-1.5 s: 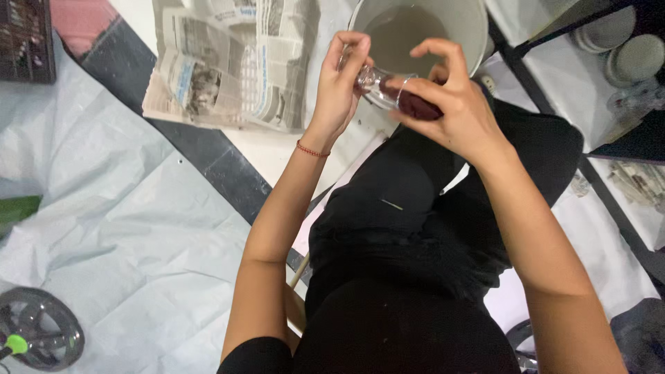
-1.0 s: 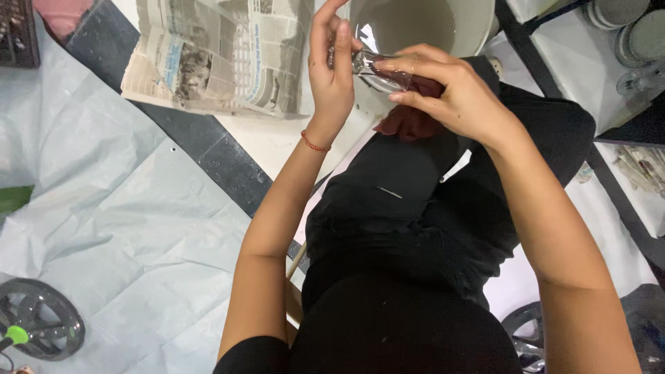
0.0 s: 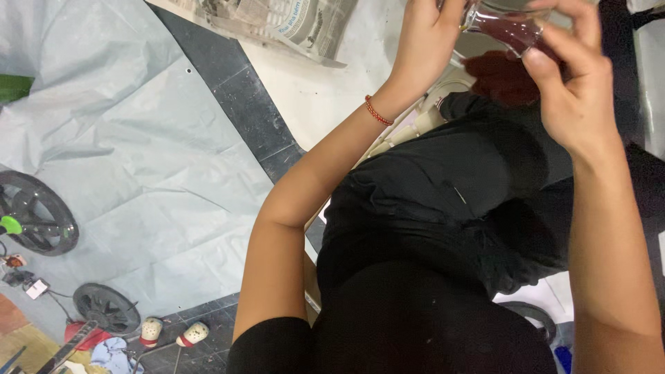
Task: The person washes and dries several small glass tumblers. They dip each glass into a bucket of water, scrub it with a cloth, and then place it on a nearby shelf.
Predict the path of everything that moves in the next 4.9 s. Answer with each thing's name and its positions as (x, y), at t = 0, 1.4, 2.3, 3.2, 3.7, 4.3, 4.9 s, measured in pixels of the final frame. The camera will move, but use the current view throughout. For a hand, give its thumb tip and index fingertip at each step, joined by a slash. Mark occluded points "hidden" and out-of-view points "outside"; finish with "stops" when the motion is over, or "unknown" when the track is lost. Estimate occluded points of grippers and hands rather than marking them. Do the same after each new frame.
small clear footed glass: (497, 23) outside outside outside outside outside outside
dark red cloth: (506, 69) (567, 4) (549, 36) (544, 15) outside outside outside
left hand: outside/(456, 3) outside outside outside outside outside outside
right hand: (522, 62)/(524, 34) outside outside outside outside (558, 4)/outside outside

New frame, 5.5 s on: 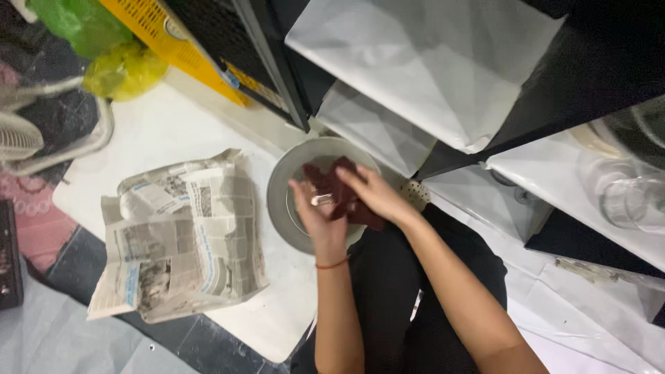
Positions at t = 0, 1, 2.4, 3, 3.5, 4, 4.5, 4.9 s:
small clear footed glass: (323, 198) (325, 196) (320, 201) (322, 208) (332, 200) (337, 202) (341, 201) (340, 210)
dark red cloth: (349, 193) (366, 184) (366, 211) (359, 223) (371, 211) (382, 202) (379, 200) (374, 203)
left hand: (291, 183)/(313, 167) (285, 189)/(304, 197) (287, 191)/(306, 205) (293, 194)/(307, 212) (298, 194)/(313, 187) (307, 187)/(313, 186) (309, 188)/(317, 189) (322, 183)/(326, 187)
right hand: (341, 173)/(340, 174) (364, 181)/(365, 173) (354, 208)/(353, 193) (346, 225)/(348, 195) (351, 209)/(360, 195) (376, 202)/(370, 192) (369, 199)/(378, 189) (368, 215)/(358, 188)

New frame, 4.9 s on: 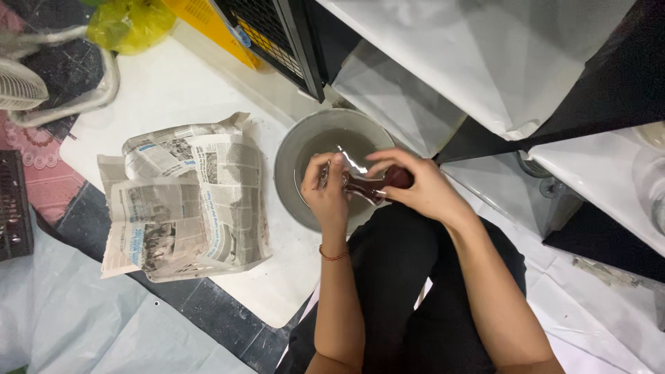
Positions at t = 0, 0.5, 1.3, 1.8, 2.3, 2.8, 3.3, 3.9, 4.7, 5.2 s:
small clear footed glass: (357, 186) (345, 183) (378, 174) (410, 32) outside outside outside outside outside hidden
dark red cloth: (391, 181) (374, 186) (398, 185) (384, 142) (412, 108) (411, 92) (450, 173) (439, 254) (429, 273) (429, 273)
small clear footed glass: (556, 188) (556, 188) (556, 188) hidden hidden hidden hidden hidden hidden (409, 186)
left hand: (338, 156)/(341, 160) (332, 151)/(335, 152) (384, 184)/(370, 171) (409, 56)/(402, 20) outside outside (451, 159)/(446, 155) (387, 236)/(374, 235) (487, 218)/(502, 201) (397, 187)/(398, 168)
right hand: (384, 193)/(375, 164) (362, 192)/(364, 181) (394, 147)/(396, 150) (397, 120)/(402, 117) (445, 35)/outside (440, 13)/outside (513, 167)/(541, 125) (501, 313)/(504, 283) (535, 196)/(538, 194) (405, 187)/(412, 178)

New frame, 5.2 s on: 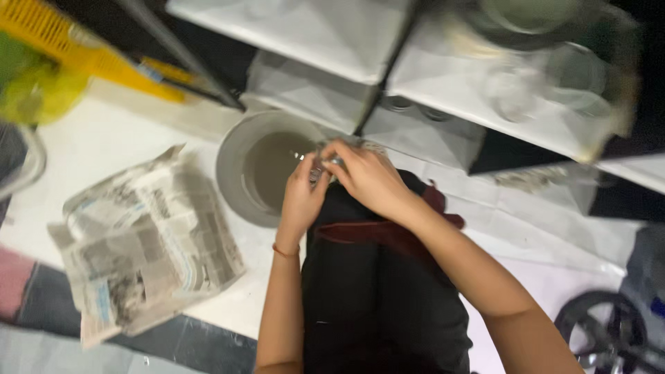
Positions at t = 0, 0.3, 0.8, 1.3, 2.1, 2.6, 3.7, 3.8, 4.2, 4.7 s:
small clear footed glass: (326, 163) (283, 162) (291, 171) (314, 172) (313, 168) (314, 170) (307, 176) (308, 179) (306, 168) (310, 169)
left hand: (327, 170)/(323, 153) (289, 176)/(289, 177) (297, 175)/(298, 174) (311, 179)/(309, 159) (307, 170)/(302, 162) (311, 175)/(304, 160) (315, 182)/(309, 182) (312, 181)/(313, 180) (300, 171)/(300, 169) (320, 170)/(318, 174)
right hand: (329, 167)/(333, 156) (291, 157)/(287, 148) (307, 167)/(299, 163) (315, 169)/(317, 163) (309, 162)/(310, 155) (311, 168)/(316, 163) (304, 182)/(296, 181) (311, 187)/(302, 179) (303, 159)/(304, 165) (289, 163)/(295, 159)

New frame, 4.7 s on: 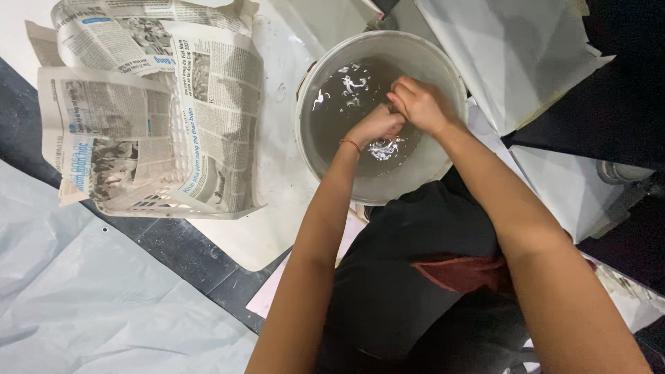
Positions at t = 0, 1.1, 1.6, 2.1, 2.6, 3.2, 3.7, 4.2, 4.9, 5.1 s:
dark red cloth: (470, 274) (470, 274) (485, 264) (589, 265) (558, 153) (442, 137) (484, 107) (491, 131) (495, 161) (489, 140)
small clear footed glass: (396, 112) (387, 132) (392, 135) (443, 143) (430, 147) (438, 159) (447, 172) (454, 167) (465, 159) (468, 157)
left hand: (404, 119)/(398, 121) (387, 112)/(393, 119) (384, 107)/(404, 116) (432, 129)/(453, 111) (417, 128)/(419, 107) (434, 133)/(454, 96) (442, 157)/(393, 132) (445, 140)/(471, 123) (432, 149)/(452, 163) (446, 141)/(438, 135)
right hand: (389, 97)/(396, 95) (407, 115)/(397, 96) (474, 282)/(484, 263) outside outside (483, 169)/(486, 140) (522, 116)/(505, 102) (516, 136)/(507, 125) (558, 144)/(560, 99) (563, 108)/(518, 122)

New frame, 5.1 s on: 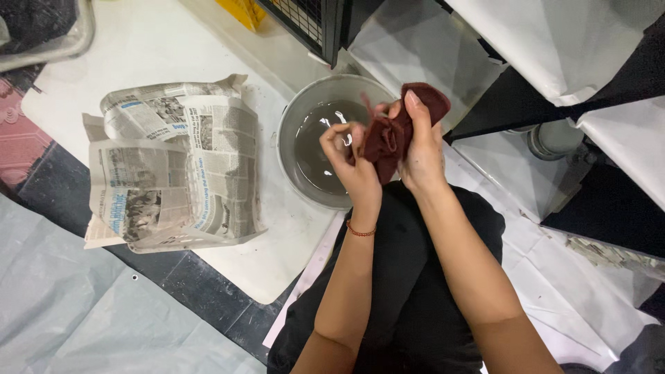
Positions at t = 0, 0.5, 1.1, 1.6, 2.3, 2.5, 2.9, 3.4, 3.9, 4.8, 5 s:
dark red cloth: (397, 133) (367, 151) (398, 122) (380, 129) (387, 136) (396, 114) (420, 129) (383, 154) (403, 163) (407, 166) (412, 155)
small clear footed glass: (372, 140) (366, 163) (401, 115) (402, 116) (360, 122) (367, 117) (358, 131) (355, 142) (363, 143) (367, 148) (372, 147)
left hand: (352, 131)/(351, 131) (311, 131)/(332, 140) (391, 137)/(368, 123) (364, 141)/(372, 119) (369, 149)/(371, 129) (378, 143)/(378, 123) (364, 135)/(358, 131) (346, 139)/(341, 146) (356, 134)/(346, 149) (357, 139)/(348, 151) (360, 140)/(350, 150)
right hand: (415, 95)/(397, 111) (394, 111)/(357, 122) (420, 92)/(395, 109) (371, 128)/(383, 118) (386, 119)/(382, 103) (397, 105)/(401, 104) (452, 107)/(458, 96) (368, 160)/(385, 125) (384, 157)/(385, 134) (398, 143)/(402, 127) (398, 145)/(401, 135)

